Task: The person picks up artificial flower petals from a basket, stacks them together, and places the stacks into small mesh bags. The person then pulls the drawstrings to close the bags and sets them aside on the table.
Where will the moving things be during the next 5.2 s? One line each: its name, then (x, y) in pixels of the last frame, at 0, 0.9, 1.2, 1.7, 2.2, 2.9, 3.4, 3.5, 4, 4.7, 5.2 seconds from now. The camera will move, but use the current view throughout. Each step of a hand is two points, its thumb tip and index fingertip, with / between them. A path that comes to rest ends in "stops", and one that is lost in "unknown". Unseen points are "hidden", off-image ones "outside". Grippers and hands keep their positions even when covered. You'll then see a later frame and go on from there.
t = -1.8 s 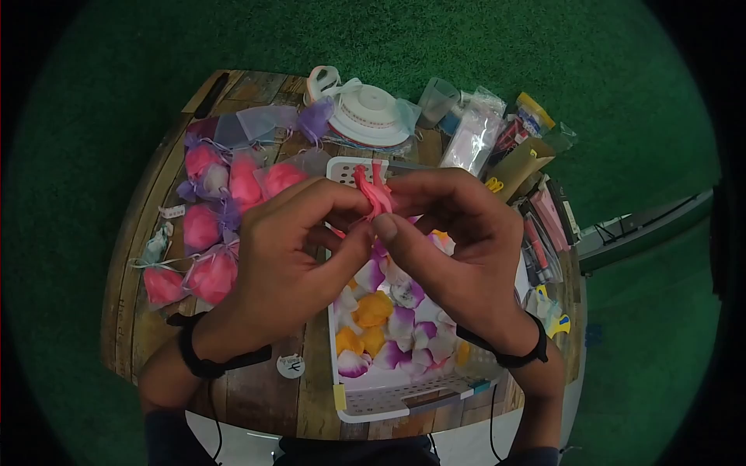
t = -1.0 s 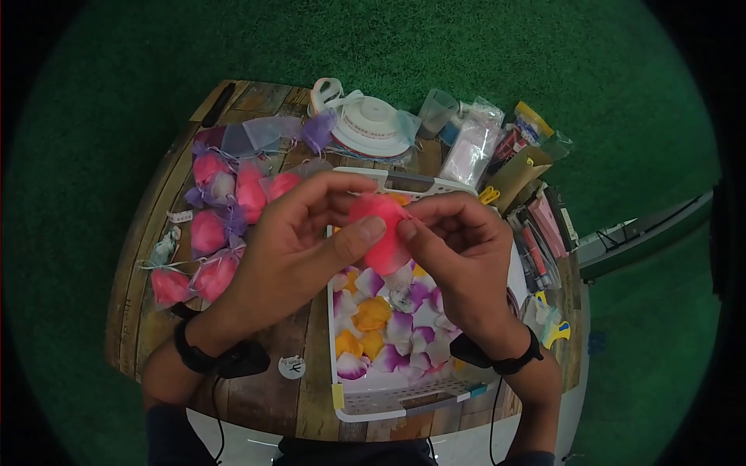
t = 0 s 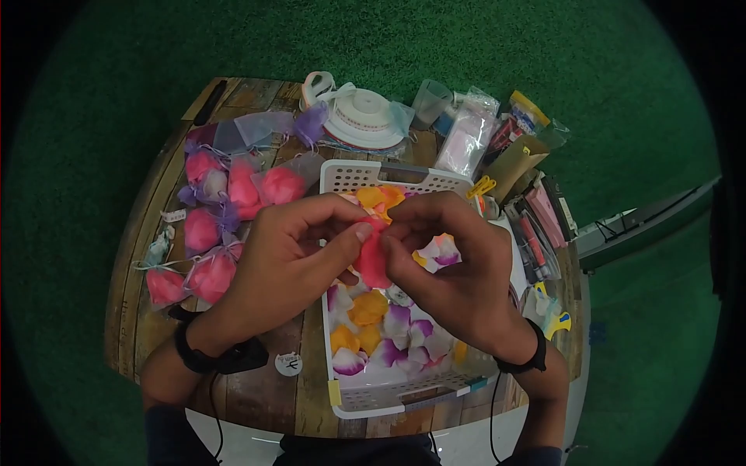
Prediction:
stack of pink petals: (372, 249) (382, 247) (384, 245) (383, 250) (381, 255) (371, 234) (317, 181) (333, 188) (331, 190) (332, 193) (420, 223)
pink petal: hidden hidden hidden hidden hidden hidden hidden hidden hidden (372, 246) (515, 215)
left hand: (366, 231)/(371, 226) (375, 243)/(385, 234) (377, 248)/(386, 228) (375, 247)/(381, 230) (376, 254)/(388, 236) (370, 236)/(378, 219) (311, 178)/(319, 177) (322, 185)/(331, 182) (326, 190)/(334, 188) (331, 194)/(336, 195) (416, 226)/(413, 216)
right hand: (390, 248)/(400, 216) (389, 248)/(400, 227) (398, 248)/(407, 226) (416, 258)/(421, 240) (399, 269)/(401, 249) (396, 245)/(392, 232) (359, 226)/(345, 222) (358, 222)/(346, 215) (352, 251)/(350, 237) (391, 246)/(387, 241) (524, 209)/(509, 207)

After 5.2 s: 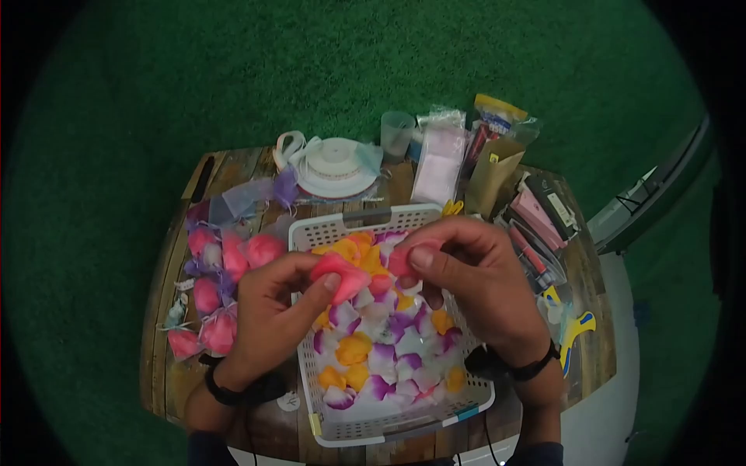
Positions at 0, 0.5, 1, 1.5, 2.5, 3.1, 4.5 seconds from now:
stack of pink petals: (340, 277) (411, 274) (402, 267) (405, 258) (515, 272) (565, 217) (556, 237)
pink petal: (410, 259) (432, 283) (425, 252) hidden hidden hidden hidden
left hand: (334, 282)/(335, 272) (394, 277)/(392, 252) (400, 282)/(396, 251) (406, 293)/(385, 240) (517, 269)/(514, 244) (351, 264)/(346, 252) (342, 287)/(343, 284)
right hand: (416, 251)/(406, 250) (450, 284)/(446, 283) (430, 260)/(431, 264) (423, 252)/(434, 260) (527, 274)/(529, 253) (578, 224)/(577, 212) (570, 240)/(570, 226)

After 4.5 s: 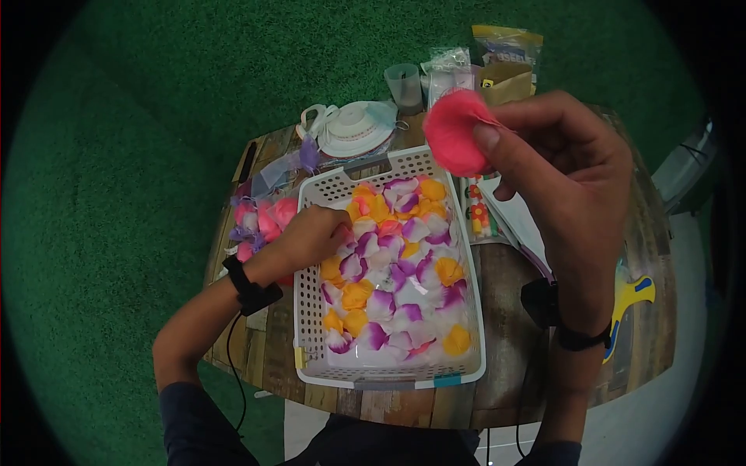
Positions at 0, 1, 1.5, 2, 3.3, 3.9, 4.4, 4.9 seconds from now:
stack of pink petals: (460, 133) (424, 176) (451, 123) (435, 161) (409, 191) (412, 182) (411, 170) (408, 162)
pink petal: hidden (378, 237) (435, 228) (450, 210) (425, 187) hidden hidden hidden
left hand: (341, 235)/(345, 233) (375, 227)/(381, 220) (403, 211)/(425, 197) (428, 198)/(433, 165) (406, 194)/(408, 166) (400, 184)/(413, 154) (397, 167)/(406, 145) (392, 152)/(399, 135)
right hand: (488, 133)/(492, 115) (443, 172)/(443, 163) (476, 131)/(472, 123) (467, 160)/(460, 147) (438, 193)/(439, 188) (439, 165)/(442, 159) (448, 165)/(453, 158) (438, 166)/(455, 156)

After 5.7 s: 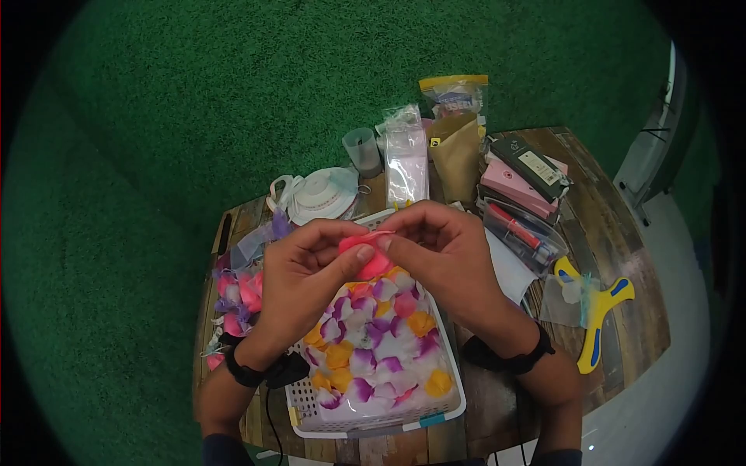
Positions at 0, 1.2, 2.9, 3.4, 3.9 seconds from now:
stack of pink petals: (367, 255) (376, 252) (386, 226) stops
pink petal: (403, 396) (403, 396) (403, 396) (396, 384) (406, 356)
left hand: (361, 252)/(363, 230) (359, 246)/(373, 234) (377, 381)/(386, 376) (385, 368)/(389, 359) (393, 354)/(391, 349)
right hand: (385, 241)/(380, 231) (384, 241)/(377, 216) (405, 243)/(402, 229) (408, 242)/(404, 226) (401, 229)/(397, 213)

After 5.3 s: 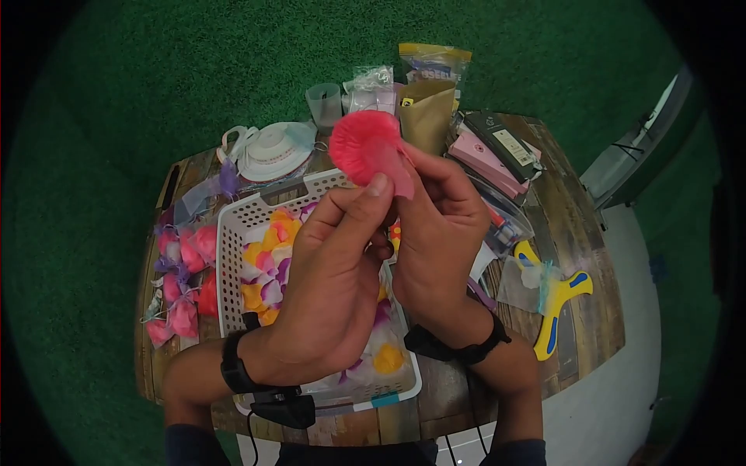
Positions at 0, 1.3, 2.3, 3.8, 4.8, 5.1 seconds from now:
stack of pink petals: (365, 146) (333, 150) (367, 157) (315, 212) (329, 211) (321, 218)
pink petal: (355, 273) (355, 273) (343, 241) (323, 206) hidden hidden
left hand: (370, 184)/(379, 195) (328, 166)/(336, 156) (330, 246)/(324, 243) (304, 245)/(317, 212) (306, 221)/(309, 189) (314, 214)/(325, 203)
right hand: (399, 161)/(396, 144) (360, 175)/(356, 161) (396, 160)/(390, 158) (333, 217)/(327, 224) (342, 207)/(337, 201) (336, 217)/(334, 205)

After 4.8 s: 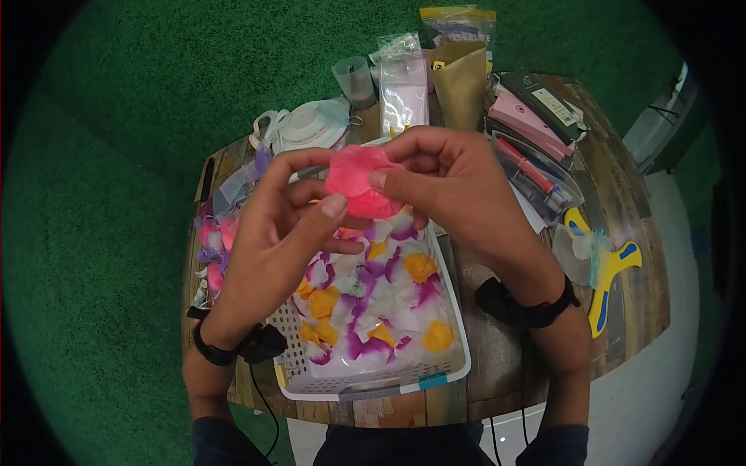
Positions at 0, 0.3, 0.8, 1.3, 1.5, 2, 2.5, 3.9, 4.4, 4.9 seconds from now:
stack of pink petals: (365, 183) (357, 192) (287, 196) (277, 224) (274, 233) (269, 237) (274, 239) (274, 239) stops
pink petal: hidden hidden (351, 232) (351, 232) (348, 232) (292, 219) (302, 234) (298, 226) (293, 238) hidden
left hand: (340, 196)/(342, 162) (350, 188)/(361, 176) (276, 192)/(287, 182) (265, 225)/(274, 222) (266, 233)/(278, 232) (262, 233)/(275, 235) (269, 239)/(279, 232) (267, 237)/(278, 233) (266, 240)/(277, 232) (262, 237)/(272, 226)
right hand: (379, 177)/(374, 172) (374, 189)/(371, 176) (370, 215)/(370, 203) (348, 242)/(339, 225) (340, 232)/(342, 226) (270, 226)/(272, 214) (283, 245)/(281, 222) (269, 232)/(267, 221) (260, 235)/(269, 235) (267, 222)/(274, 218)

